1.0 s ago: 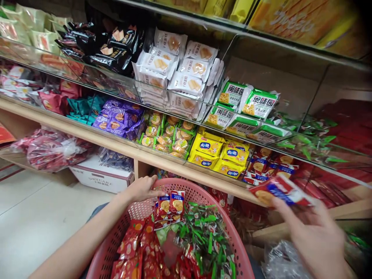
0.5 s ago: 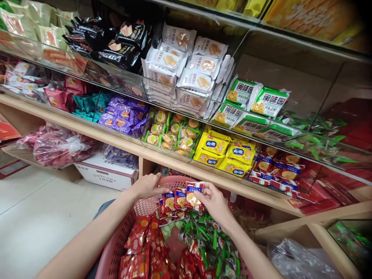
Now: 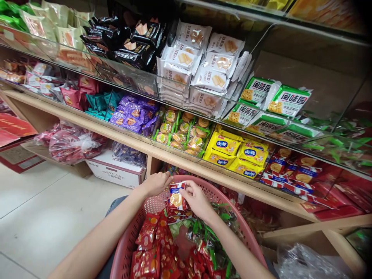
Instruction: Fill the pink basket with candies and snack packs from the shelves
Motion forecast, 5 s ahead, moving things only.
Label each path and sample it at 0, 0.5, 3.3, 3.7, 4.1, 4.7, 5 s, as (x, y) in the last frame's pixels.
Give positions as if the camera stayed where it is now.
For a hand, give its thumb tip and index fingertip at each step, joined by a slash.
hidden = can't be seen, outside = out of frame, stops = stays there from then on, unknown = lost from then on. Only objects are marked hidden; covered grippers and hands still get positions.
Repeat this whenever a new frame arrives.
pink plastic basket: (187, 242) (188, 241) (190, 213) (191, 210) (189, 221) (187, 238) (187, 240)
red and blue biscuit packs: hidden hidden hidden hidden hidden (294, 165) (281, 204)
left hand: (175, 178)/(169, 181) (179, 186)/(169, 182) (177, 184)/(172, 178) (177, 184)/(171, 175) (179, 184)/(172, 179) (181, 187)/(171, 182) (181, 187)/(170, 183)
right hand: (181, 189)/(180, 187) (182, 189)/(182, 181) (305, 156)/(310, 158) (297, 153)/(305, 158) (295, 155)/(311, 156) (292, 172)/(301, 154) (265, 208)/(277, 181)

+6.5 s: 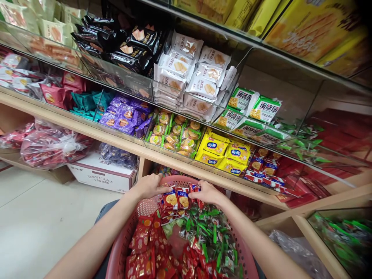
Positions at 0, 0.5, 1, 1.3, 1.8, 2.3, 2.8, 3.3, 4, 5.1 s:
red and blue biscuit packs: (196, 193) (196, 193) (186, 197) (193, 191) (196, 194) (195, 196) (197, 196) (196, 195) (193, 200) (194, 199)
left hand: (173, 189)/(162, 183) (171, 185)/(162, 183) (168, 178)/(163, 184) (168, 178)/(163, 183) (169, 179)/(164, 183) (169, 180)/(163, 183) (170, 179)/(165, 183) (170, 180)/(163, 183) (169, 180)/(162, 183) (172, 195)/(162, 184)
right hand: (190, 195)/(195, 188) (189, 196)/(191, 190) (180, 205)/(179, 189) (189, 194)/(190, 184) (191, 197)/(197, 190) (191, 198)/(194, 192) (192, 196)/(198, 192) (194, 198)/(201, 187) (191, 196)/(195, 193) (199, 210)/(200, 199)

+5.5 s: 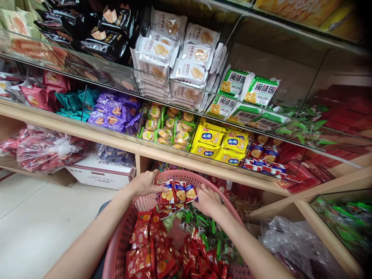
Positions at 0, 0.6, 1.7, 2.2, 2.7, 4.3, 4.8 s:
pink plastic basket: (179, 236) (177, 232) (183, 201) (183, 192) (177, 207) hidden (173, 198)
left hand: (168, 189)/(159, 179) (168, 188)/(160, 179) (169, 180)/(164, 178) (166, 176)/(161, 182) (157, 178)/(156, 186) unknown
right hand: (195, 203)/(197, 194) (191, 188)/(196, 179) (239, 196)/(235, 186) unknown

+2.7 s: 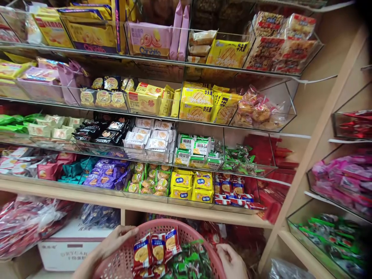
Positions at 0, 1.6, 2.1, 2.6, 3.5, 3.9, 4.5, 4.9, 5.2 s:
pink plastic basket: (160, 262) hidden (158, 254) (159, 256) (156, 268) outside outside outside outside
yellow snack pack with blue logo: (203, 182) (203, 182) (203, 182) (203, 182) (203, 182) (203, 183) (204, 184) (205, 183) (174, 234)

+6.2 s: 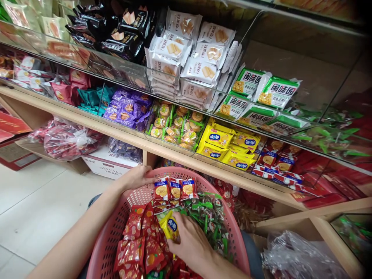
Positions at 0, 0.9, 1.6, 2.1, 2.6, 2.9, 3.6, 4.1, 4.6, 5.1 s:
pink plastic basket: (169, 234) (169, 227) (172, 214) (169, 209) (169, 211) (169, 218) (168, 231) stops
yellow snack pack with blue logo: hidden hidden (249, 135) (232, 129) (245, 133) (258, 143) (172, 222) (169, 229) (169, 230) (172, 226)
right hand: (173, 239)/(171, 218) (173, 222)/(174, 215) (241, 135)/(239, 140) (244, 132)/(245, 133) (259, 139)/(259, 138) (276, 154)/(275, 153) (185, 230)/(182, 233) (185, 242)/(181, 242) (168, 235)/(158, 234) (179, 238)/(170, 210)

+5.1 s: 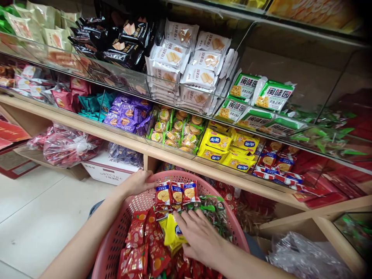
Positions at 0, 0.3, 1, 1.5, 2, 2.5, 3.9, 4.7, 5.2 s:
pink plastic basket: (171, 236) (172, 235) (175, 223) (173, 219) (175, 228) (172, 244) (171, 246) (171, 231) (171, 222)
yellow snack pack with blue logo: (216, 140) (216, 140) (216, 140) (216, 140) (219, 140) (202, 204) (186, 219) (186, 224) (186, 224)
right hand: (183, 243)/(173, 214) (173, 246)/(171, 218) (177, 232)/(177, 204) (222, 144)/(222, 131) (225, 147)/(224, 141) (206, 209)/(206, 196) (187, 233)/(188, 213) (228, 149)/(226, 141) (220, 137)/(222, 127)

